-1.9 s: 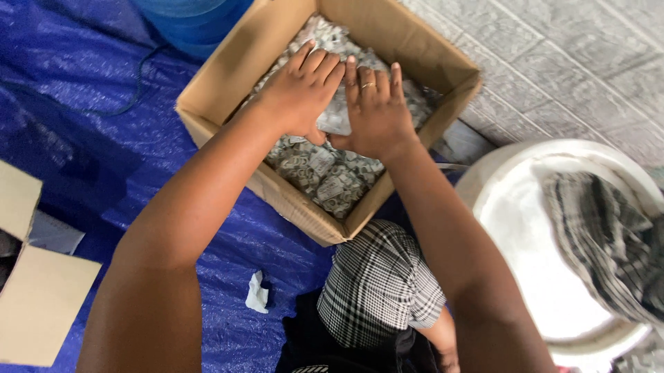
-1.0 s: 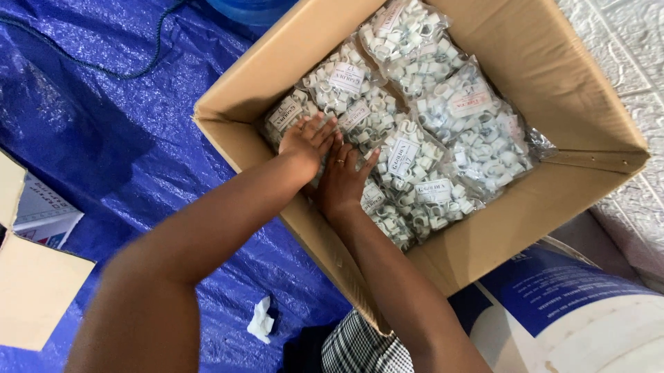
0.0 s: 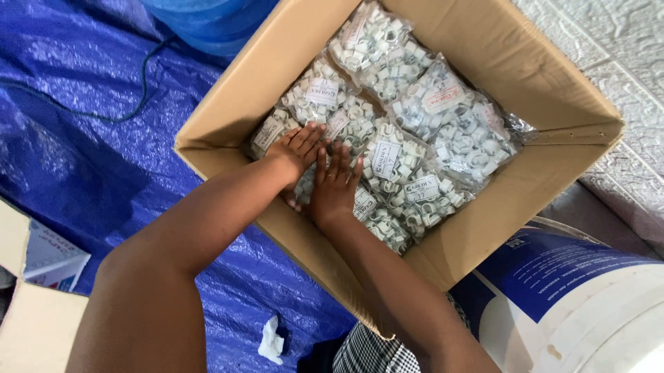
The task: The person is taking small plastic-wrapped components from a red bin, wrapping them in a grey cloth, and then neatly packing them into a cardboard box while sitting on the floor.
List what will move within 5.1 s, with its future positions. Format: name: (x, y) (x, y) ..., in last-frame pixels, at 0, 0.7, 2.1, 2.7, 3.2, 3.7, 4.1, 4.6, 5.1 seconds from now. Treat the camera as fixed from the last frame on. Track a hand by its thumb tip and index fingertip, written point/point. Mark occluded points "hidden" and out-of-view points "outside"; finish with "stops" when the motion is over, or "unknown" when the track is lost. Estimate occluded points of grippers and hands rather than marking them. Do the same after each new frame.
clear bag of white plastic clips: (304, 184) (310, 181) (259, 214) stops
left hand: (323, 154)/(326, 141) (293, 190)/(327, 141) (306, 161)/(320, 137) (301, 188)/(325, 136) (342, 246)/(370, 197) outside outside outside outside
right hand: (300, 205)/(324, 150) (300, 201)/(322, 151) (322, 197)/(326, 133) (306, 190)/(325, 133) (350, 271)/(359, 213) unknown

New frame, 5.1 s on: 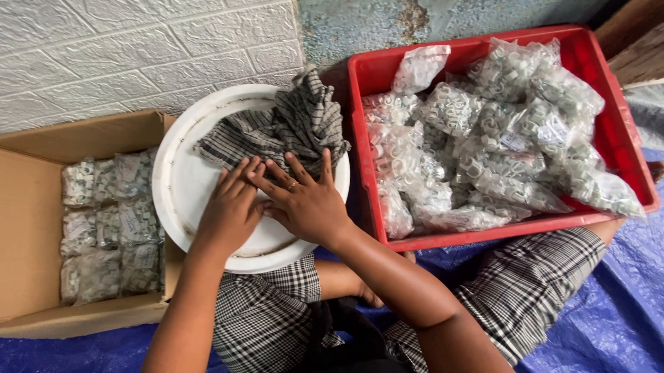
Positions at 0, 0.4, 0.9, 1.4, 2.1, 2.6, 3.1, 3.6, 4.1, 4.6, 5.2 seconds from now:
clear bag of white plastic clips: (544, 126) (544, 126) (544, 126) (544, 126) (544, 126) (544, 126) (546, 135) (538, 137) (523, 137) (448, 154) (300, 189)
left hand: (265, 206)/(263, 166) (263, 205)/(266, 169) (276, 204)/(278, 166) (278, 206)/(278, 164) (488, 171)/(510, 128) (539, 142)/(560, 110) (545, 146)/(577, 95) (536, 149)/(572, 101) (512, 150)/(545, 105) (436, 188)/(457, 127) (281, 227)/(282, 168)
right hand: (266, 212)/(255, 176) (267, 219)/(256, 181) (275, 214)/(265, 174) (280, 215)/(270, 178) (485, 177)/(503, 135) (572, 144)/(590, 104) (573, 157)/(608, 91) (562, 157)/(596, 103) (550, 162)/(575, 108) (473, 199)/(481, 127) (307, 224)/(296, 163)

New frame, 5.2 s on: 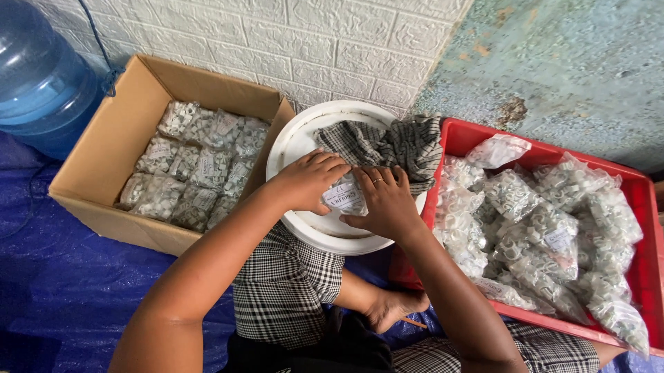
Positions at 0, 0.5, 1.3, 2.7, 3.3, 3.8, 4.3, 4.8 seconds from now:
grey checked cloth: (389, 147) (389, 147) (389, 147) (380, 153) (363, 176) (366, 179) (384, 168) (385, 169)
left hand: (326, 211)/(345, 167) (363, 198)/(353, 156) (355, 201)/(347, 159) (343, 214)/(332, 161) (343, 206)/(335, 155) (342, 199)/(337, 149) (349, 219)/(333, 148) (348, 218)/(339, 152)
right hand: (345, 218)/(358, 167) (328, 228)/(358, 177) (362, 175)/(349, 155) (345, 180)/(355, 145) (319, 265)/(340, 196) (325, 265)/(342, 202) (354, 177)/(350, 150) (338, 189)/(335, 172)

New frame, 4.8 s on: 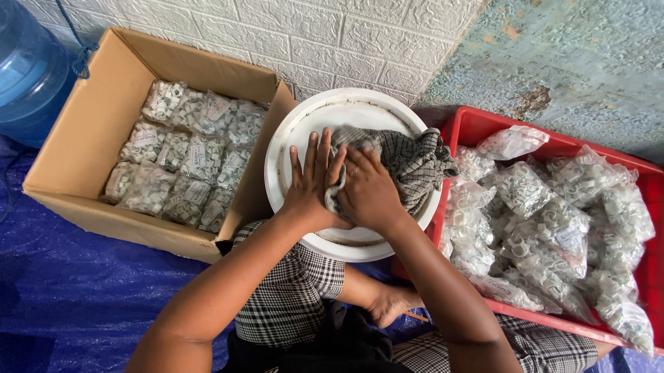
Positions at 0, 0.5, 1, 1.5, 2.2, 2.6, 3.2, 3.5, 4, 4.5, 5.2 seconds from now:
clear bag of white plastic clips: hidden hidden hidden hidden (334, 205) (341, 196) (345, 191) (342, 195) hidden hidden (350, 191)
left hand: (351, 216)/(342, 145) (347, 216)/(347, 151) (355, 238)/(348, 141) (352, 167)/(342, 131) (347, 167)/(342, 131) (356, 226)/(343, 139) (355, 220)/(345, 147) (349, 209)/(347, 145) (346, 215)/(350, 141) (350, 218)/(350, 139) (355, 219)/(343, 142)
right hand: (340, 185)/(336, 165) (347, 199)/(338, 175) (356, 213)/(352, 174) (322, 209)/(354, 166) (334, 205)/(353, 191) (349, 173)/(342, 144) (332, 165)/(333, 155) (342, 193)/(345, 152) (348, 177)/(360, 143) (342, 160)/(357, 129) (335, 169)/(338, 169)

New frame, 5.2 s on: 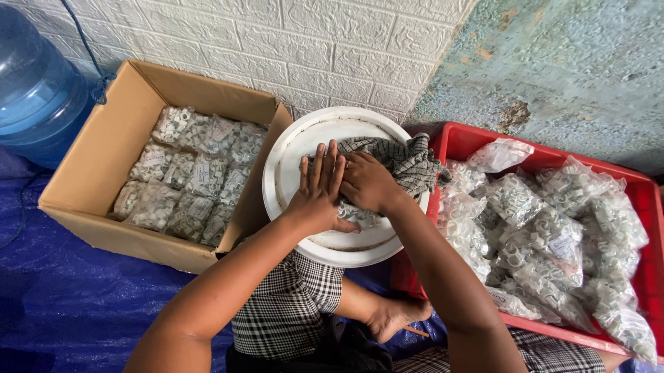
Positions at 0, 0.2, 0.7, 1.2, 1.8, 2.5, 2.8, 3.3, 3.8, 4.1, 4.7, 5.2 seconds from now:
grey checked cloth: (394, 166) (392, 169) (393, 181) (393, 183) (392, 178) (392, 171) (397, 164) (394, 163) (392, 183) (395, 189) (392, 183) (391, 178)
left hand: (355, 229)/(341, 156) (352, 226)/(347, 158) (336, 215)/(346, 155) (354, 237)/(343, 158) (356, 182)/(341, 181) (362, 226)/(336, 152) (360, 222)/(341, 160) (360, 211)/(349, 160) (327, 209)/(344, 153) (340, 211)/(344, 158) (353, 178)/(345, 154) (354, 185)/(346, 155)
right hand: (334, 181)/(337, 182) (345, 200)/(339, 186) (344, 211)/(351, 178) (352, 208)/(363, 173) (319, 214)/(348, 168) (335, 209)/(355, 192) (333, 173)/(343, 173) (337, 164)/(336, 148) (357, 198)/(354, 171) (350, 213)/(359, 185) (313, 222)/(348, 175) (330, 210)/(348, 169)

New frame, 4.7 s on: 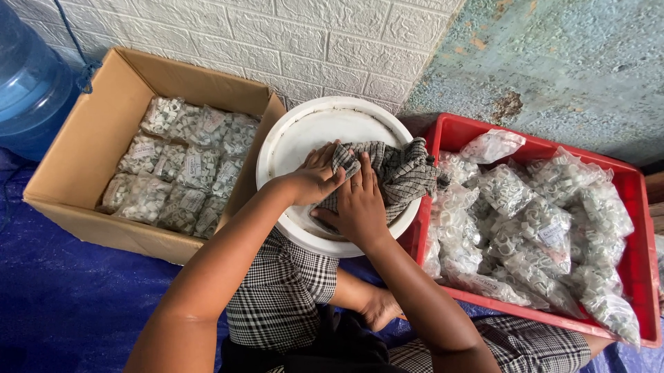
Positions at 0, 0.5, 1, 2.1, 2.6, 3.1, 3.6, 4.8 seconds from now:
left hand: (350, 169)/(343, 146) (351, 176)/(343, 147) (353, 215)/(330, 141) (343, 210)/(331, 147) (344, 210)/(331, 147) (343, 211)/(333, 146) (336, 193)/(338, 144) (350, 206)/(330, 139)
right hand: (311, 214)/(346, 167) (328, 202)/(346, 161) (330, 171)/(341, 176) (351, 153)/(356, 134) (350, 149)/(356, 134) (346, 152)/(357, 131) (329, 171)/(339, 170) (363, 150)/(372, 138)

